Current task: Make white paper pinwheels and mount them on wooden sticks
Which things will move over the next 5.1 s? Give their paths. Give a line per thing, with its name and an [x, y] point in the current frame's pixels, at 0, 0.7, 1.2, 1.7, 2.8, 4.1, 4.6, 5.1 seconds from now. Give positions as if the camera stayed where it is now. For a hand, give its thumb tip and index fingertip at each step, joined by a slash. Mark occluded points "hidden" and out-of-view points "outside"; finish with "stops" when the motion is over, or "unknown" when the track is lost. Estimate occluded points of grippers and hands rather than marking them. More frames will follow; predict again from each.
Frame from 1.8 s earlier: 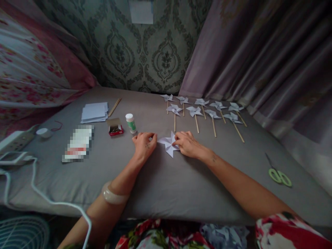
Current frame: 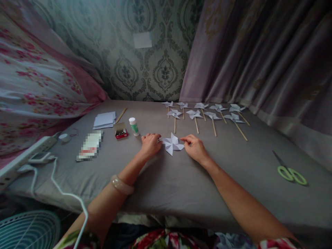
left hand: [161, 142]/[161, 138] [169, 147]/[170, 150] [170, 148]/[172, 150] [173, 149]/[173, 151] [174, 152]/[171, 153] [157, 136]/[157, 139] [125, 133]/[126, 133] [117, 133]/[117, 132]
right hand: [186, 142]/[179, 140] [175, 146]/[173, 147] [175, 145]/[174, 147] [175, 146]/[174, 147] [177, 147]/[173, 149] [181, 141]/[178, 141] [183, 143]/[185, 148] [183, 145]/[185, 149]

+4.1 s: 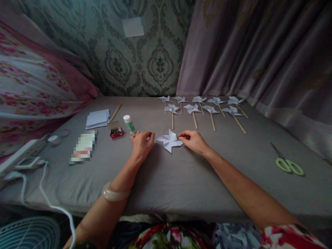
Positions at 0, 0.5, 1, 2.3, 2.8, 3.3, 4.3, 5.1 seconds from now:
left hand: [154, 134]/[154, 136] [120, 132]/[121, 132] [112, 132]/[112, 131] unknown
right hand: [180, 138]/[176, 138] [182, 140]/[183, 145] [182, 142]/[183, 146] [180, 143]/[182, 148] [180, 143]/[182, 148] [179, 140]/[177, 141] [175, 146]/[177, 148] [179, 139]/[180, 140]

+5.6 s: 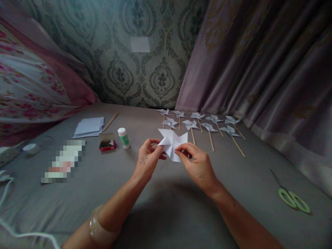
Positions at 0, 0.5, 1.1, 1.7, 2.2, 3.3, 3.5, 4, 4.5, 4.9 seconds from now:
white paper pinwheel: [172, 145] [175, 149] [174, 150] [176, 151] [176, 150] [178, 151] stops
left hand: [166, 145]/[161, 143] [176, 155]/[174, 148] [174, 150]/[174, 151] [178, 152]/[179, 150] [179, 153]/[179, 151] [182, 156]/[181, 152] stops
right hand: [177, 151]/[175, 153] [179, 156]/[175, 156] [180, 153]/[180, 155] [180, 154]/[180, 156] [180, 154]/[180, 156] [180, 154]/[179, 155] [179, 154]/[178, 156] [179, 155]/[178, 156] [179, 154]/[186, 145] [181, 155]/[179, 155]

